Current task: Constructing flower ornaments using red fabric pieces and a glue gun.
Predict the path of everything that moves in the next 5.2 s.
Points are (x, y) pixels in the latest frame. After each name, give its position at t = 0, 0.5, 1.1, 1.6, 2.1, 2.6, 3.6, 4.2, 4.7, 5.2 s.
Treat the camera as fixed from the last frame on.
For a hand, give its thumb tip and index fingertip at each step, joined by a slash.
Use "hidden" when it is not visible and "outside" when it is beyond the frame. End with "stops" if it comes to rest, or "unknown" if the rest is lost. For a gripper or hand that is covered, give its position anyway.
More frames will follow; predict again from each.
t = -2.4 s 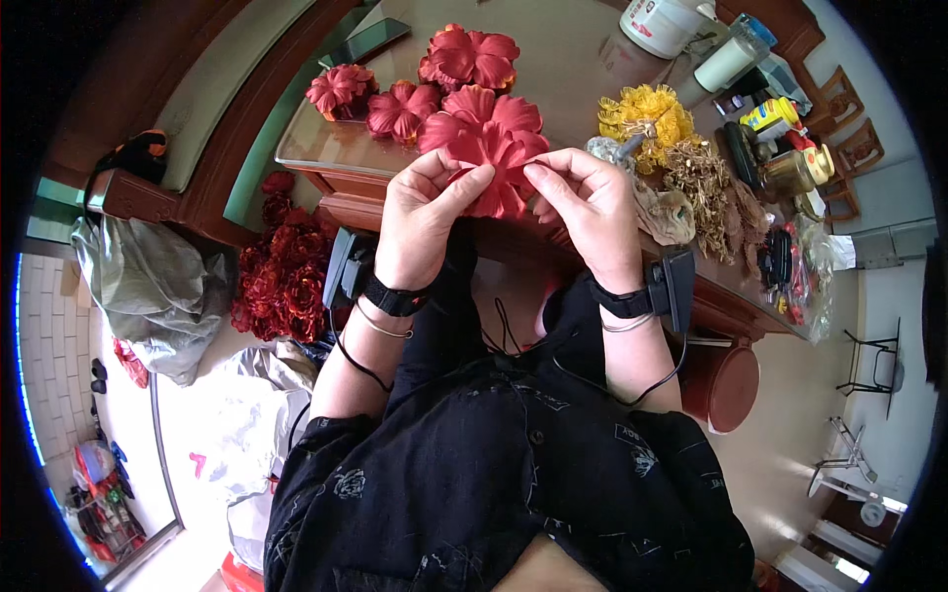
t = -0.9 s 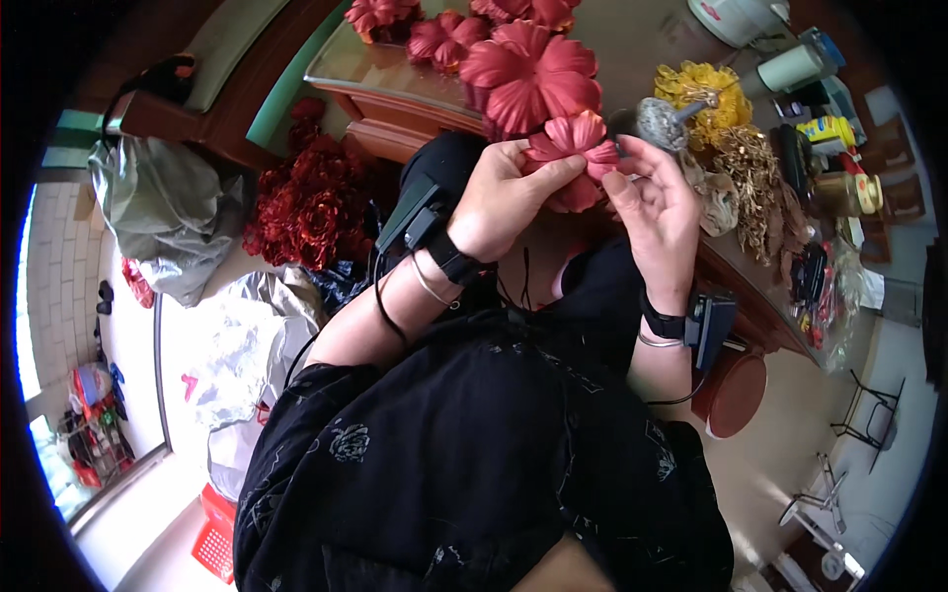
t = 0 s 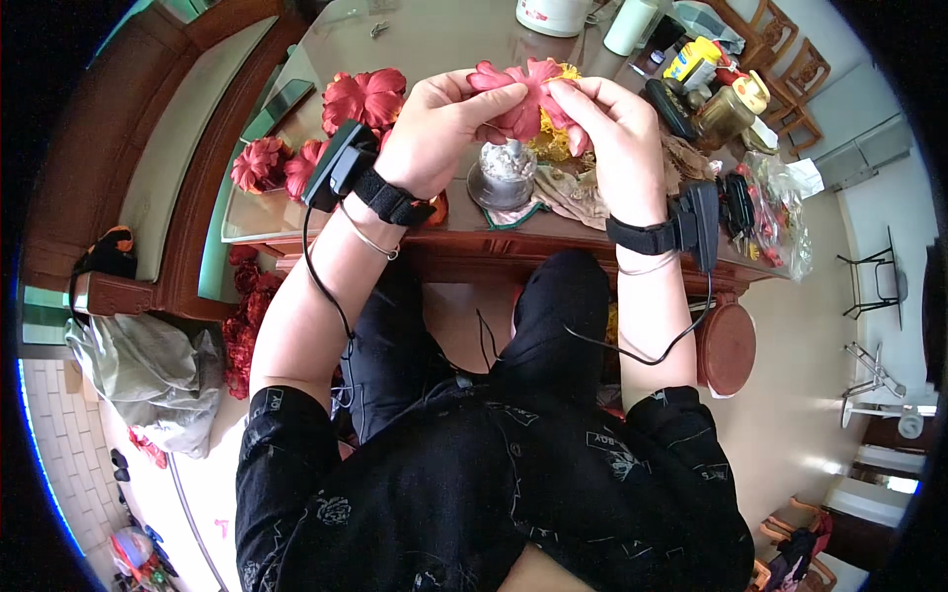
small red fabric petal layer: (521, 96) (547, 93) (531, 117) (534, 120) (541, 126) stops
yellow flower stamen piece: hidden hidden hidden hidden hidden hidden (554, 161) (536, 91) (529, 97) (526, 105)
left hand: (512, 90)/(523, 88) (511, 81)/(522, 86) (513, 103)/(514, 118) (490, 113)/(499, 121) (477, 129)/(483, 133) (462, 157)/(470, 157) (542, 166)/(549, 163) (517, 82)/(527, 93) (510, 93)/(519, 104) (515, 103)/(517, 114)
right hand: (559, 87)/(551, 95) (561, 89)/(554, 100) (541, 117)/(535, 128) (555, 124)/(538, 119) (591, 143)/(591, 135) (544, 151)/(538, 147) (577, 165)/(563, 169) (554, 85)/(550, 93) (544, 91)/(539, 100) (540, 100)/(534, 113)

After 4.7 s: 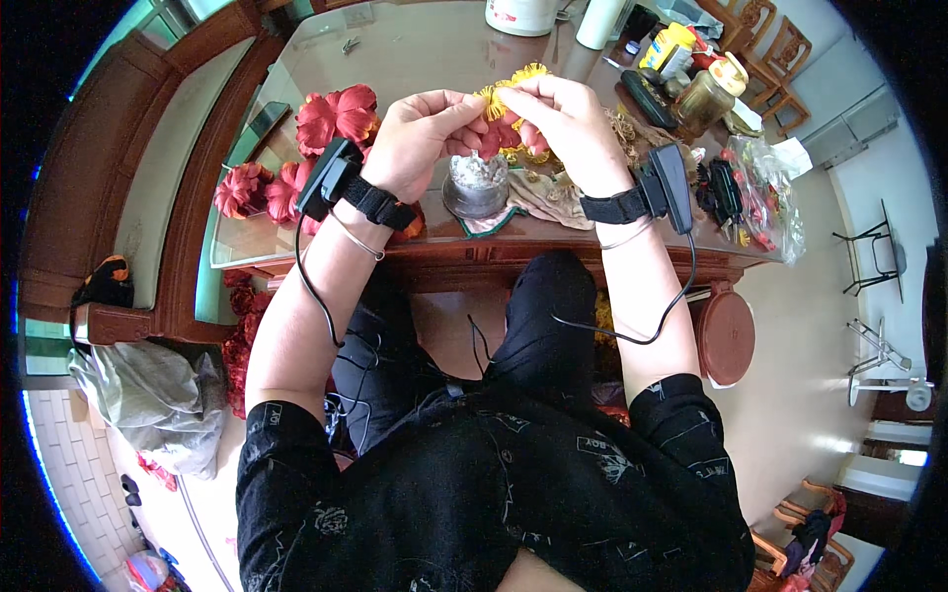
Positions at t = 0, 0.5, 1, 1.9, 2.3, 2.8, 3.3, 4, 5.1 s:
left hand: (472, 100)/(483, 110) (478, 109)/(482, 121) (480, 111)/(478, 121) (477, 117)/(474, 128) (477, 120)/(476, 130) (482, 134)/(480, 109) (483, 147)/(476, 118) (443, 225)/(445, 209) (314, 259)/(317, 254)
right hand: (506, 95)/(503, 104) (503, 105)/(499, 118) (502, 108)/(499, 124) (501, 117)/(501, 126) (506, 117)/(495, 107) (497, 123)/(499, 111) (523, 158)/(526, 135) (528, 204)/(533, 198) (311, 210)/(306, 189)

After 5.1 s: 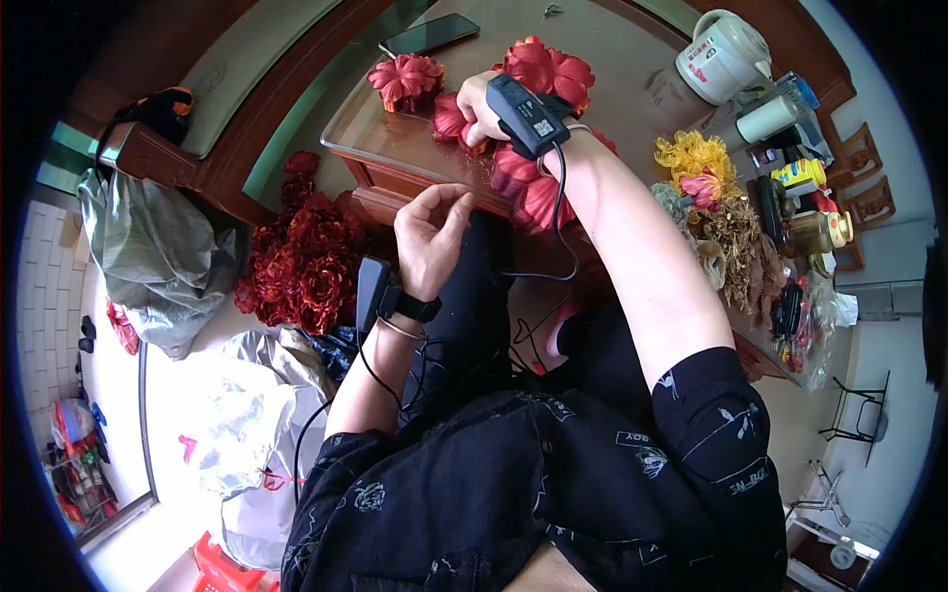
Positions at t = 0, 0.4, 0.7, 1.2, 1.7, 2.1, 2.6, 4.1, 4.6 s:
medium red fabric petal layer: (452, 118) (452, 118) (452, 118) (452, 118) (452, 118) (452, 118) (452, 118) (487, 90) (554, 34)
left hand: (469, 198)/(470, 194) (465, 189)/(466, 186) (461, 165)/(454, 152) (455, 137)/(451, 138) (460, 135)/(455, 136) (463, 130)/(458, 133) (455, 130)/(456, 130) (454, 135)/(454, 140) (454, 131)/(441, 132)
right hand: (468, 144)/(471, 121) (466, 131)/(473, 121) (467, 125)/(472, 119) (467, 136)/(469, 119) (467, 124)/(469, 117) (468, 119)/(470, 116) (464, 117)/(470, 113) (484, 70)/(489, 74) (562, 39)/(554, 44)

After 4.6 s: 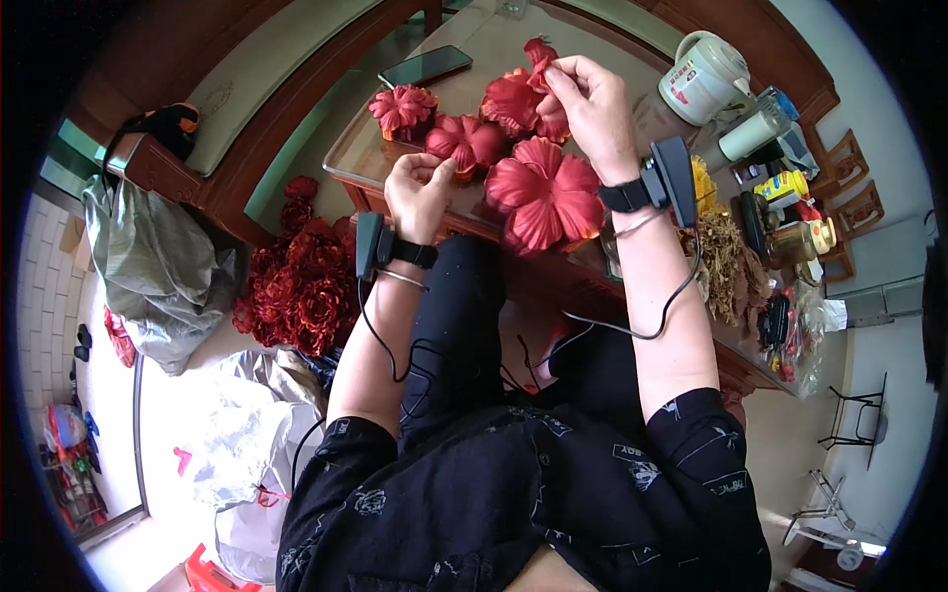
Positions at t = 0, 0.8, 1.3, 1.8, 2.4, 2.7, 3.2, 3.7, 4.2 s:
medium red fabric petal layer: (541, 67) (612, 232) (682, 236) (703, 192) (675, 202) (676, 203) (681, 206) stops
left hand: (449, 158)/(437, 160) (594, 222)/(602, 213) (671, 230)/(675, 227) (695, 170)/(696, 171) (672, 188)/(671, 185) (660, 188)/(659, 185) (652, 192)/(649, 163) (662, 216)/(663, 182) (651, 233)/(648, 191)
right hand: (548, 71)/(541, 75) (641, 247)/(658, 225) (694, 238)/(691, 229) (722, 184)/(706, 182) (691, 197)/(682, 195) (703, 203)/(690, 189) (712, 212)/(716, 203) (683, 221)/(686, 210) (647, 268)/(651, 269)

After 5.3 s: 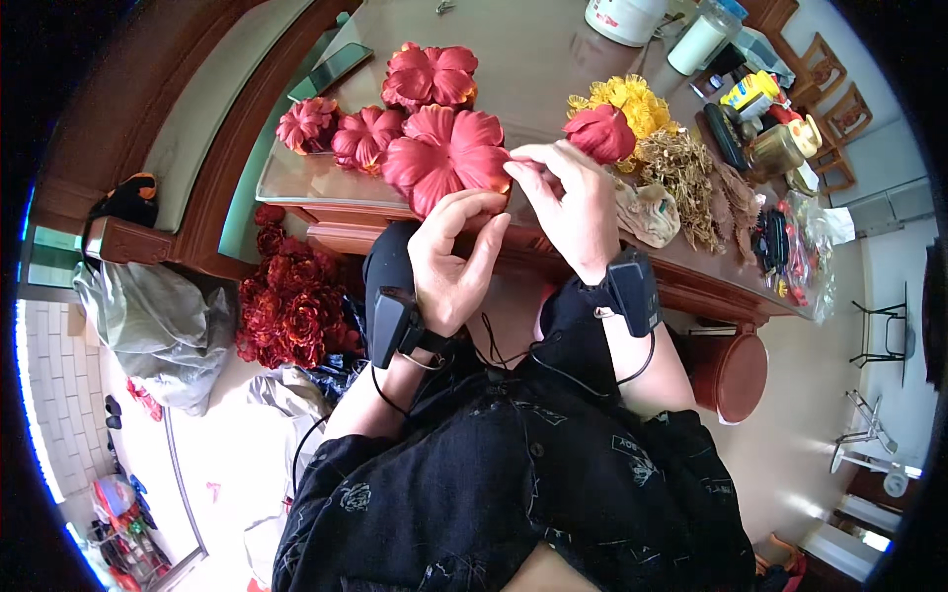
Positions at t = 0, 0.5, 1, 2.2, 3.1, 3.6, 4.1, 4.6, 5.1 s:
large red fabric petal layer: (431, 74) (431, 74) (427, 76) outside (489, 145) (462, 159) (534, 170) (600, 98) (604, 95)
left hand: (501, 220)/(497, 200) (439, 220)/(440, 209) (400, 111)/(400, 105) (410, 88)/(411, 92) (493, 191)/(466, 129) (478, 171)/(476, 154) (546, 172)/(546, 167) (608, 83)/(610, 85) (612, 79)/(612, 78)
right hand: (516, 169)/(524, 157) (410, 104)/(435, 81) (424, 79)/(436, 76) outside (528, 133)/(521, 134) (545, 158)/(549, 131) (583, 174)/(584, 180) (658, 103)/(650, 103) (660, 99)/(655, 97)

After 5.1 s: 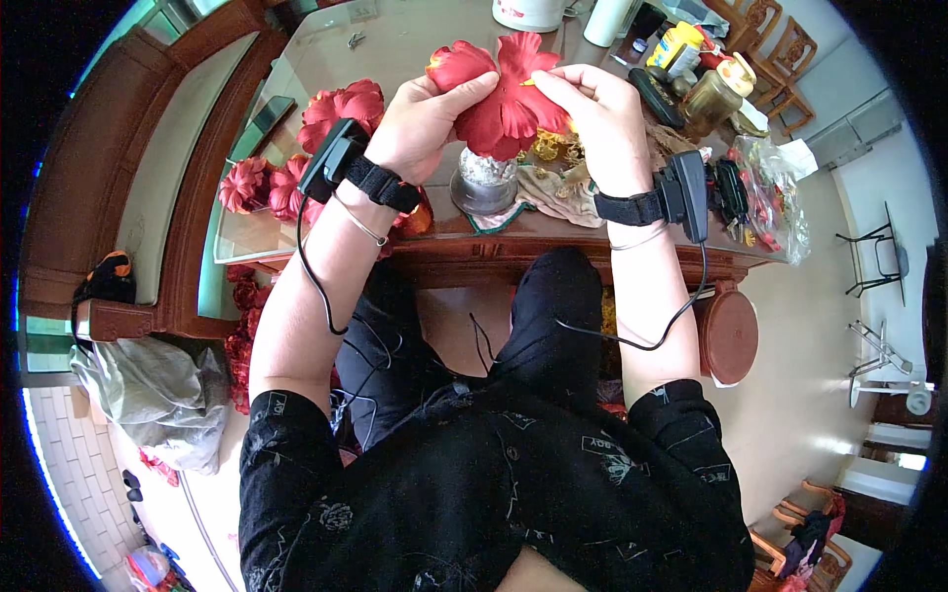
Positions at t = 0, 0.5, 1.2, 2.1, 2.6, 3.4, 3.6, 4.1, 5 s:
large red fabric petal layer: (501, 92) (500, 94) (502, 111) (497, 116) (497, 125) stops
left hand: (487, 75)/(494, 74) (486, 78)/(493, 76) (480, 84)/(487, 87) (484, 108)/(486, 107) (471, 109)/(472, 111) (451, 107)/(469, 112) (464, 117)/(471, 119) (476, 129)/(475, 133) (472, 220)/(479, 219)
right hand: (541, 79)/(540, 79) (540, 77)/(539, 79) (535, 100)/(534, 101) (521, 124)/(525, 124) (561, 111)/(543, 96) (559, 130)/(541, 118) (553, 137)/(537, 128) (532, 148)/(527, 139) (546, 201)/(547, 195)

